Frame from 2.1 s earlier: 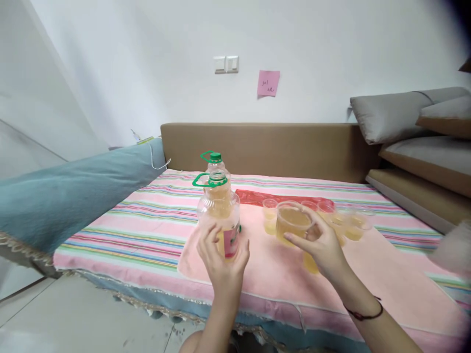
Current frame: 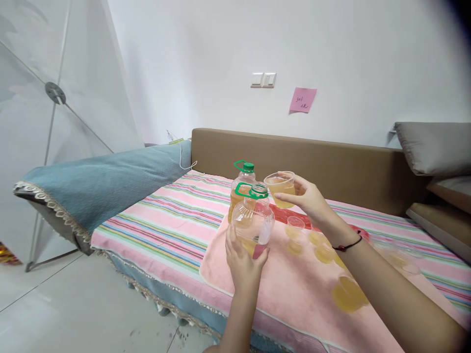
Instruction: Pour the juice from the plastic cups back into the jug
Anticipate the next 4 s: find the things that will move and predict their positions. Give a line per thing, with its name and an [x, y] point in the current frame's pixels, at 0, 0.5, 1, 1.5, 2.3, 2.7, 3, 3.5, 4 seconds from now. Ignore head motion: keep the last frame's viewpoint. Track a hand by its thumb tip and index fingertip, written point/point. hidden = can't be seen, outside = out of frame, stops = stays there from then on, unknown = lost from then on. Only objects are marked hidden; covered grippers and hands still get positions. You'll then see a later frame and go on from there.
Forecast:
clear plastic juice cup: [282, 189] [282, 187] [282, 185] [281, 182] [281, 179] [281, 178] [280, 177] [278, 175] [275, 171]
right hand: [274, 195]/[276, 175] [273, 194]/[275, 174] [275, 193]/[274, 172] [275, 192]/[272, 171] [277, 190]/[269, 169] [277, 189]/[269, 167] [277, 188]/[267, 168] [275, 186]/[264, 173] [273, 184]/[259, 176]

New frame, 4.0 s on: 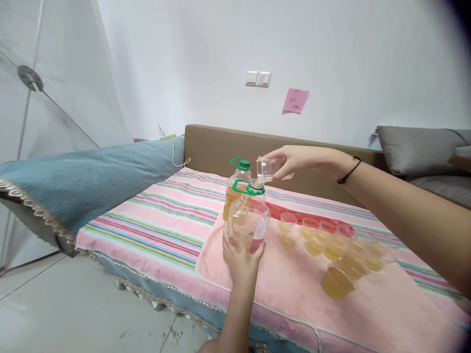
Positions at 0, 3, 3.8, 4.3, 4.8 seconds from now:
clear plastic juice cup: [338, 281] [338, 281] [335, 270] [311, 206] [278, 189]
right hand: [271, 181]/[257, 174] [385, 292]/[376, 272] [329, 267]/[331, 250] [305, 206]/[302, 189] [269, 189]/[271, 173]

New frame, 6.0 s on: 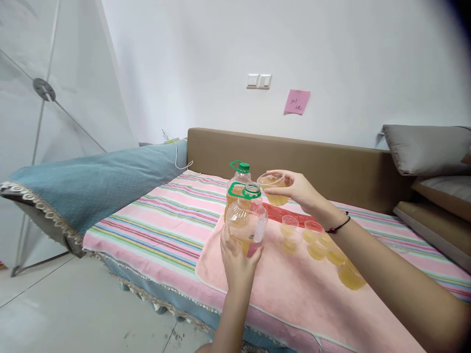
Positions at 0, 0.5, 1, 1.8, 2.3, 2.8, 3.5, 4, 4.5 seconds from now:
clear plastic juice cup: [275, 188] [275, 185] [275, 183] [274, 179] [272, 179] [272, 177] [269, 174] [257, 173] [247, 178]
right hand: [263, 191]/[265, 175] [264, 190]/[264, 174] [264, 190]/[262, 175] [264, 190]/[259, 176] [263, 188]/[257, 176] [263, 188]/[256, 175] [264, 188]/[253, 176] [264, 182]/[252, 178] [251, 175]/[242, 184]

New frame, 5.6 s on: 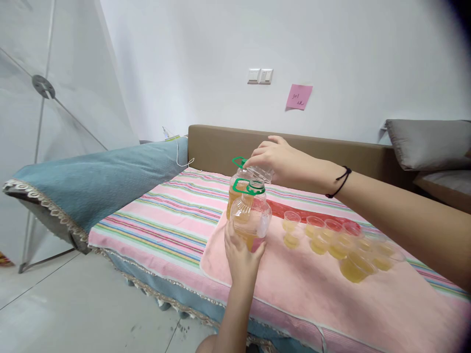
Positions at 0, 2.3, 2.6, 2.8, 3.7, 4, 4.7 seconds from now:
clear plastic juice cup: [261, 170] outside outside outside outside hidden hidden
clear plastic juice cup: [356, 267] [356, 267] [356, 267] [353, 259] [342, 241] [305, 212] [277, 186]
right hand: [261, 175]/[247, 173] outside [379, 274]/[381, 257] [356, 261]/[361, 249] [344, 242]/[347, 224] [305, 209]/[306, 194] [269, 185]/[271, 171]

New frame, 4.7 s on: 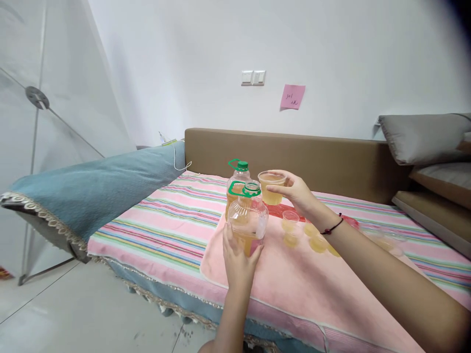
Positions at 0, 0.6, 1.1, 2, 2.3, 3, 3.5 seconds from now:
clear plastic juice cup: [272, 187] [272, 186] [273, 184] [273, 180] [273, 179] stops

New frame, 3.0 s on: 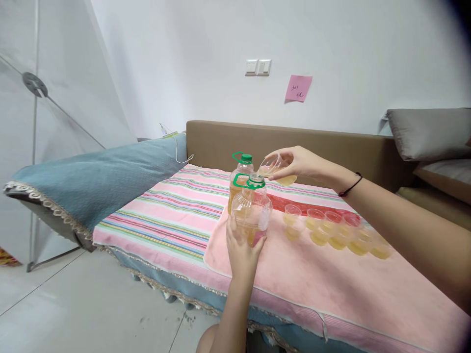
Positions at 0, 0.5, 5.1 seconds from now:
clear plastic juice cup: [278, 169] [278, 168] outside
right hand: [268, 179]/[264, 164] [267, 178]/[262, 163] outside

